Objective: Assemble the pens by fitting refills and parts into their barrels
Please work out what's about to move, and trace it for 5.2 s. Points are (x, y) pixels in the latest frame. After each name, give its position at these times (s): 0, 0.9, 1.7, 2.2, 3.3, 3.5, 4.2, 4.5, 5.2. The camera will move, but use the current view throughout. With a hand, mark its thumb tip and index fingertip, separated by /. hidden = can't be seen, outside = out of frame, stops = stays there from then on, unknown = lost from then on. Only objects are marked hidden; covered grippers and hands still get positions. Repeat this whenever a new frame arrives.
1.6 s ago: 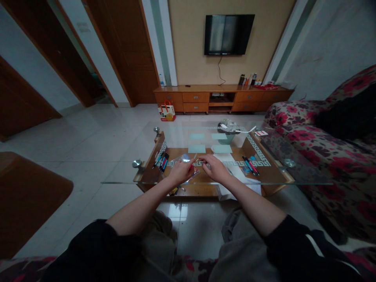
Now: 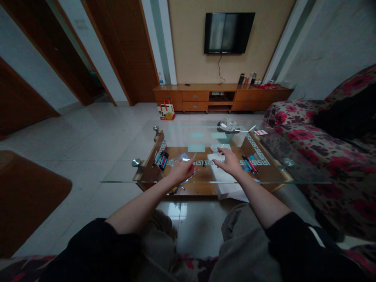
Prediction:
red pen barrel: (193, 167) (193, 167) (193, 168) (194, 167) (200, 166) (200, 166) (200, 165) (192, 157) (193, 160)
left hand: (194, 168)/(194, 161) (194, 167)/(195, 162) (195, 168)/(196, 163) (197, 168)/(194, 167) (198, 164)/(195, 153) (198, 164)/(194, 152) (196, 165)/(199, 162) (194, 161)/(195, 162) (193, 165)/(194, 165)
right hand: (215, 160)/(218, 149) (208, 169)/(206, 162) (208, 169)/(207, 162) (204, 160)/(202, 159) (202, 167)/(201, 162) (202, 167)/(200, 162) (203, 164)/(203, 160) (208, 167)/(204, 158) (214, 161)/(214, 159)

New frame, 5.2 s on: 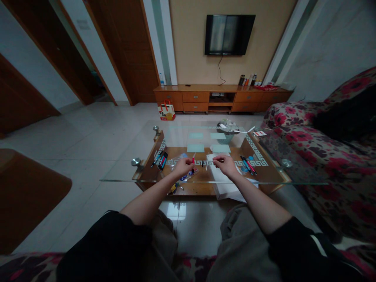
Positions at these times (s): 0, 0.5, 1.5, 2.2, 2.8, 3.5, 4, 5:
red pen barrel: (193, 161) (195, 161) (197, 166) (197, 166) (196, 165) (193, 156) (193, 153) (205, 158)
left hand: (193, 165)/(194, 165) (197, 164)/(196, 163) (193, 163)/(193, 160) (193, 164)/(193, 158) (197, 170)/(198, 162) (196, 159)/(193, 153) (196, 156)/(194, 151) (206, 162)/(208, 159)
right hand: (213, 162)/(214, 160) (212, 164)/(208, 161) (216, 159)/(212, 158) (227, 158)/(222, 155) (219, 158)/(216, 157) (213, 168)/(210, 167) (213, 168)/(211, 167) (212, 156)/(211, 155)

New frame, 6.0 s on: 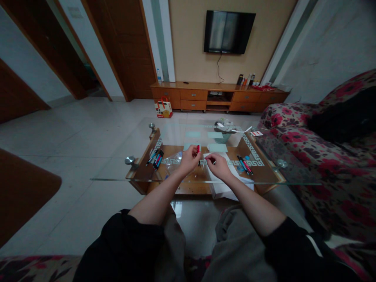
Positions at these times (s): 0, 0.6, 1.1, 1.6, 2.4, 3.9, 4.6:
red pen barrel: (198, 149) (198, 149) (199, 149) (199, 149) (199, 150) (208, 158) (206, 156)
thin white pen refill: (203, 164) (204, 165) (206, 174) (208, 171) hidden (218, 150) (211, 152)
left hand: (200, 153)/(199, 151) (200, 153)/(199, 151) (200, 153)/(200, 151) (201, 153)/(200, 151) (200, 153)/(200, 151) (209, 164)/(208, 162) (208, 161)/(208, 162)
right hand: (209, 160)/(206, 160) (207, 172)/(204, 173) (208, 172)/(206, 172) (210, 174)/(210, 174) unknown

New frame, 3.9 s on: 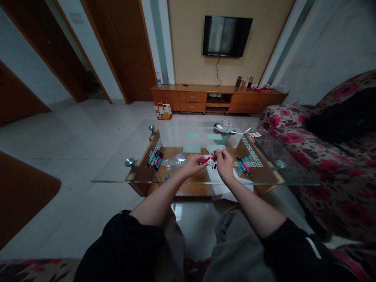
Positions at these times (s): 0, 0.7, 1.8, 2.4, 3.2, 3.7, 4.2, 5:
red pen barrel: (207, 160) (204, 158) (204, 160) (202, 158) (195, 153) (196, 154) (196, 153) (201, 157)
thin white pen refill: (216, 152) (209, 154) (205, 155) (201, 150) (195, 145) (196, 146) (196, 145) (203, 150)
left hand: (208, 165)/(206, 163) (207, 162)/(206, 163) (209, 166)/(207, 155) (206, 161)/(203, 150) (198, 155)/(195, 149) (199, 156)/(196, 149) (198, 156)/(196, 149) (203, 161)/(204, 153)
right hand: (218, 151)/(216, 154) (211, 153)/(211, 156) (207, 156)/(207, 159) (210, 156)/(208, 154) (203, 167)/(201, 165) (203, 166)/(201, 165) (202, 167)/(201, 166) (212, 154)/(213, 152)

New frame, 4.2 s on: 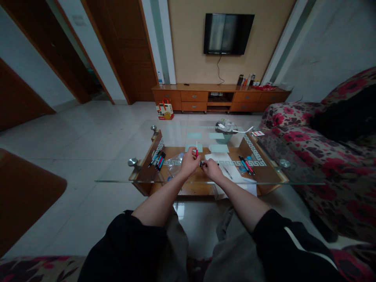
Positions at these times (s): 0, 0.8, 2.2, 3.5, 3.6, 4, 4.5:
red pen barrel: (197, 154) (202, 157) (204, 162) (204, 162) (204, 162) (204, 160) (199, 155)
thin white pen refill: (197, 146) (204, 150) (208, 158) (209, 156) (209, 156) (209, 154) (201, 150)
left hand: (199, 156)/(197, 149) (204, 161)/(205, 154) (205, 166)/(209, 164) (205, 166)/(211, 160) (205, 166)/(211, 161) (205, 165)/(209, 162) (202, 158)/(204, 154)
right hand: (203, 167)/(203, 166) (213, 154)/(214, 152) (215, 151)/(215, 150) (210, 155)/(212, 150) (210, 154)/(212, 150) (209, 155)/(211, 149) (225, 152)/(222, 148)

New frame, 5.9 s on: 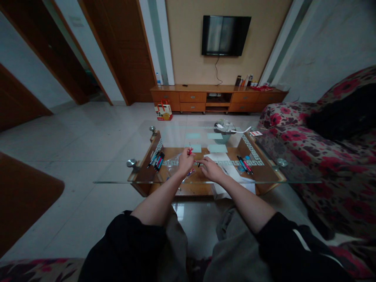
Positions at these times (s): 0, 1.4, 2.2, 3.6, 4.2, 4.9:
red pen barrel: (190, 153) (200, 162) stops
thin white pen refill: (190, 146) (206, 157) (204, 160) hidden hidden hidden
black pen grip section: (199, 164) (212, 154) (208, 156) (205, 159) stops
left hand: (194, 155)/(193, 150) (199, 166)/(203, 164) (199, 166)/(204, 163) (203, 161)/(204, 163) (201, 163)/(203, 163) (201, 163)/(204, 163)
right hand: (203, 167)/(197, 162) (217, 152)/(217, 151) (212, 155)/(211, 153) (208, 155)/(209, 159) (207, 158)/(207, 161) (207, 158)/(208, 162)

